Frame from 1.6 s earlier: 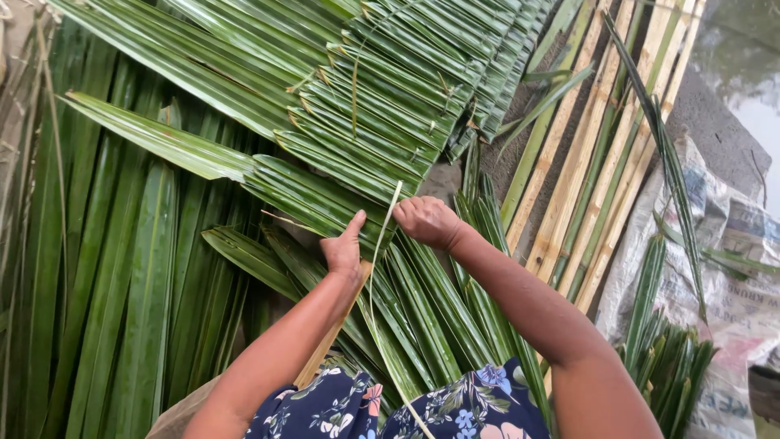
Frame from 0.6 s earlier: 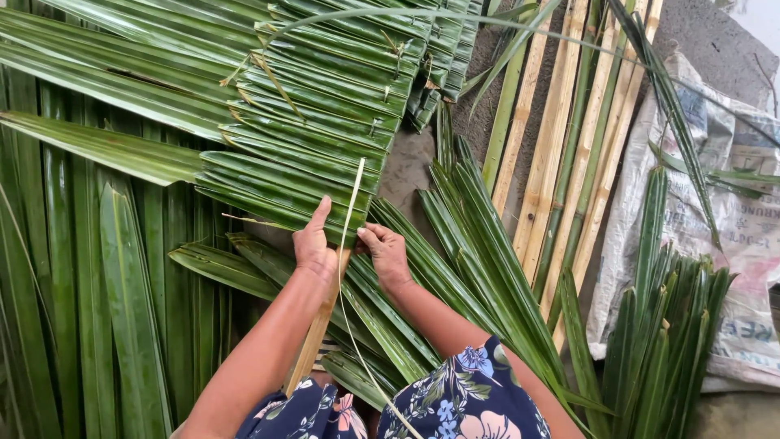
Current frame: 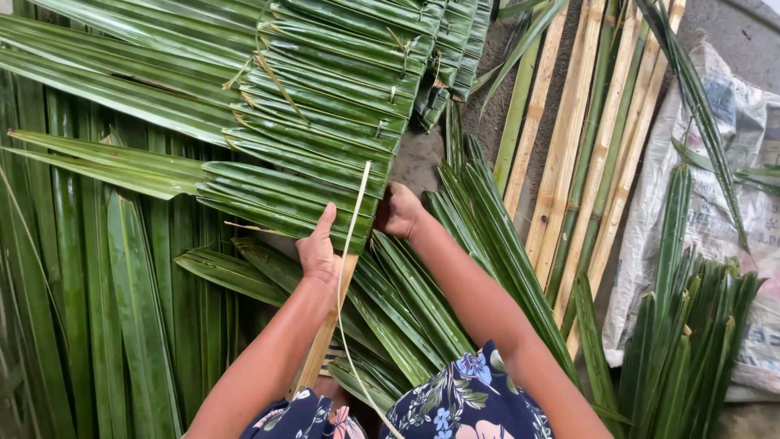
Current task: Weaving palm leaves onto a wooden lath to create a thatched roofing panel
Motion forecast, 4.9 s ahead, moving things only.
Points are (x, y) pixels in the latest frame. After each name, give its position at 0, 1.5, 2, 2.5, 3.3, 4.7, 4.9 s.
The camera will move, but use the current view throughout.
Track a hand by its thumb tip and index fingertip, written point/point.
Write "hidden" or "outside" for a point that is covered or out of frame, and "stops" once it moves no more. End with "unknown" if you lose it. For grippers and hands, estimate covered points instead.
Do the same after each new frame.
folded green palm leaf: (250, 198) (262, 189) (264, 190) (265, 190) (264, 214) (265, 191) (269, 187)
right hand: (376, 177)/(368, 183) (370, 213)/(366, 219) (373, 206)/(370, 217) (376, 203)/(372, 216) (356, 245)/(357, 249) (370, 223)/(371, 228) (367, 237)/(372, 233)

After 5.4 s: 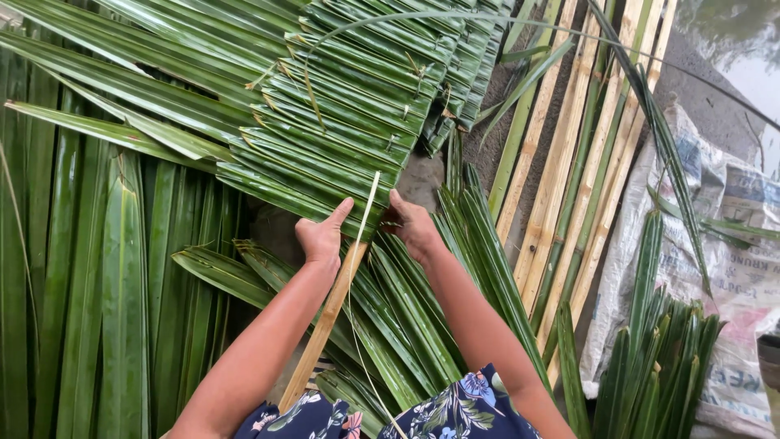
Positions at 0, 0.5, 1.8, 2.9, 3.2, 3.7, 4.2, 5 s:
thatched palm panel on wooden lath: (353, 110) (341, 104) (348, 94) (349, 95) (350, 96) (348, 93) (344, 97) (341, 85)
left hand: (348, 206)/(331, 212) (347, 199)/(324, 212) (296, 204)/(293, 207) (276, 195)/(272, 192) (278, 190)/(271, 186) (277, 194)/(266, 188) (323, 217)/(329, 231) (349, 187)/(327, 208)
right hand: (391, 192)/(382, 204) (360, 199)/(368, 196) (363, 198)/(371, 190) (364, 199)/(372, 191) (364, 199)/(372, 192) (364, 199)/(372, 192) (360, 196)/(369, 189) (398, 169)/(390, 183)

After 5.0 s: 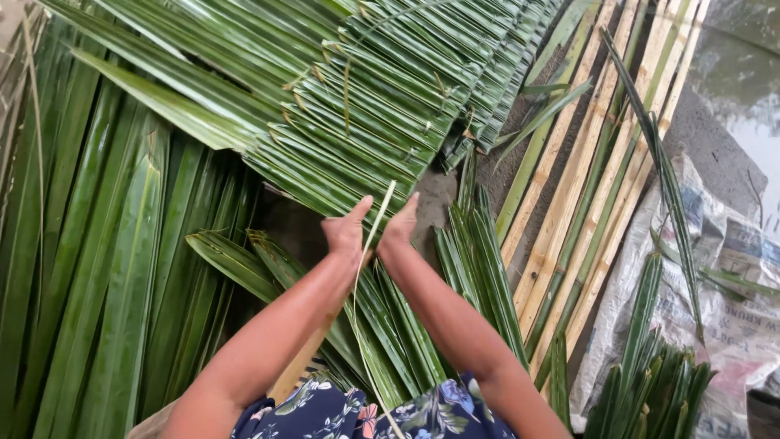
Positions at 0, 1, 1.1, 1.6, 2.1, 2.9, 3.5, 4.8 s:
thatched palm panel on wooden lath: (378, 100) (380, 103) (380, 101) (375, 101) (381, 101) (369, 92) (384, 104) (398, 93)
long thin binding strip: (356, 317) (356, 317) (356, 317) (356, 317) (356, 317) (386, 64) (496, 175) (352, 312)
left hand: (372, 195)/(346, 213) (372, 196)/(358, 209) (373, 197)/(353, 208) (381, 198)/(357, 214) (375, 204)/(359, 214) (377, 205)/(356, 208) (375, 206)/(361, 214) (382, 205)/(364, 212)
right hand: (420, 185)/(408, 198) (377, 204)/(383, 205) (378, 203)/(383, 205) (381, 204)/(382, 207) (398, 167)/(409, 149) (378, 110)/(378, 117) (391, 202)/(393, 201) (383, 204)/(392, 199)

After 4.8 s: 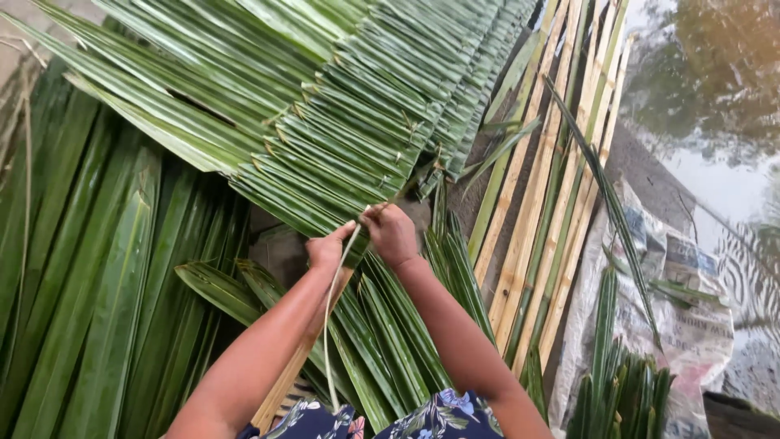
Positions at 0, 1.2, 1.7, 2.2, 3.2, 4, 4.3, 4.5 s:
thatched palm panel on wooden lath: (366, 116) (390, 113) (391, 107) (397, 104) (374, 110) (302, 124) (295, 131) (299, 130)
folded green palm leaf: (278, 205) (285, 201) (287, 197) (292, 194) (286, 200) (262, 221) (256, 226) (254, 221)
long thin binding strip: (331, 311) (314, 325) (313, 328) (312, 329) (331, 325) (336, 276) (353, 305) (461, 204)
left hand: (356, 221)/(339, 229) (370, 207)/(352, 228) (373, 207)/(355, 229) (365, 212)/(347, 220) (360, 215)/(346, 225) (351, 223)/(338, 241) (345, 226)/(331, 246) (344, 225)/(328, 247)
right hand: (358, 219)/(365, 213) (372, 228)/(373, 229) (368, 230)/(371, 230) (367, 233)/(370, 230) (376, 237)/(377, 234) (317, 317)/(310, 316) (326, 302)/(324, 308) (370, 262)/(363, 258)

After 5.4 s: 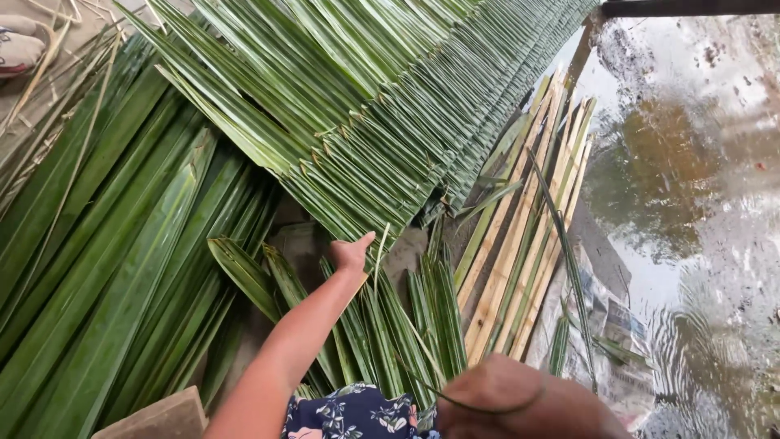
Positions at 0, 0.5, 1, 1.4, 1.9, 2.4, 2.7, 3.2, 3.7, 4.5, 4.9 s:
thatched palm panel on wooden lath: (396, 134) (397, 125) (399, 131) (403, 144) (506, 130) stops
folded green palm leaf: (314, 210) (316, 205) (319, 209) (335, 211) (391, 201) stops
long thin binding strip: (427, 360) (433, 340) (439, 319) (472, 313) (438, 310) (486, 305) (463, 245) (464, 336) (475, 333) (485, 311) (447, 350)
left hand: (371, 234)/(357, 250) (375, 234)/(360, 248) (377, 237)/(360, 251) (377, 230)/(359, 244) (330, 237)/(334, 252) (426, 181)/(413, 101) (587, 328)/(564, 240) (395, 183)/(355, 146) (428, 232)/(438, 209) (440, 249)/(442, 286) (326, 220)/(330, 237)

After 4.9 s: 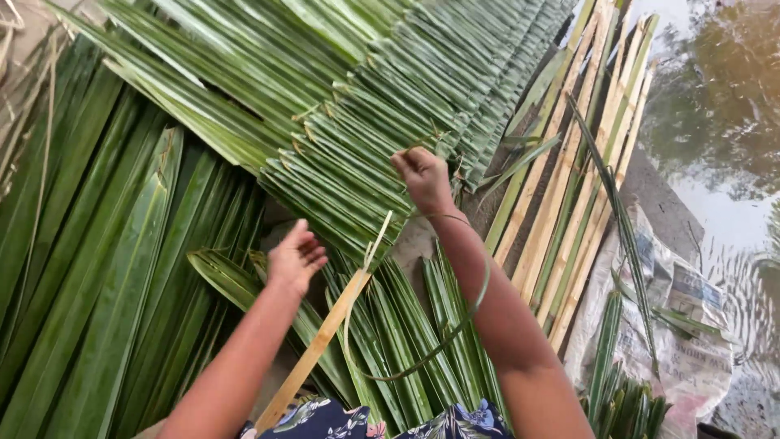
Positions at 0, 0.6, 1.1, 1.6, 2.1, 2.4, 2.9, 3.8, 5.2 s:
thatched palm panel on wooden lath: (378, 122) (364, 120) (389, 120) (412, 120) (424, 114) (421, 111) (417, 117) (413, 115) (418, 122)
folded green palm leaf: (305, 212) (285, 198) (319, 193) (365, 191) (377, 181) (369, 177) (359, 182) (350, 182) (366, 185)
long thin binding strip: (445, 344) (407, 355) (378, 343) (359, 283) (371, 260) (388, 244) (355, 255) (400, 229) (389, 281)
left hand: (302, 215)/(313, 232) (335, 202)/(344, 202) (337, 205)/(348, 203) (363, 228)/(388, 262) (373, 210)/(390, 239) (376, 209)/(383, 236) (387, 205)/(383, 231) (388, 211)/(374, 223) (386, 213)/(380, 215)
right hand: (392, 158)/(396, 159) (360, 176)/(364, 176) (364, 186)/(364, 187) (434, 221)/(434, 218) (388, 228)/(386, 214) (391, 243)/(387, 244) (354, 263)/(365, 248) (344, 291)/(356, 318) (344, 287)/(339, 329)

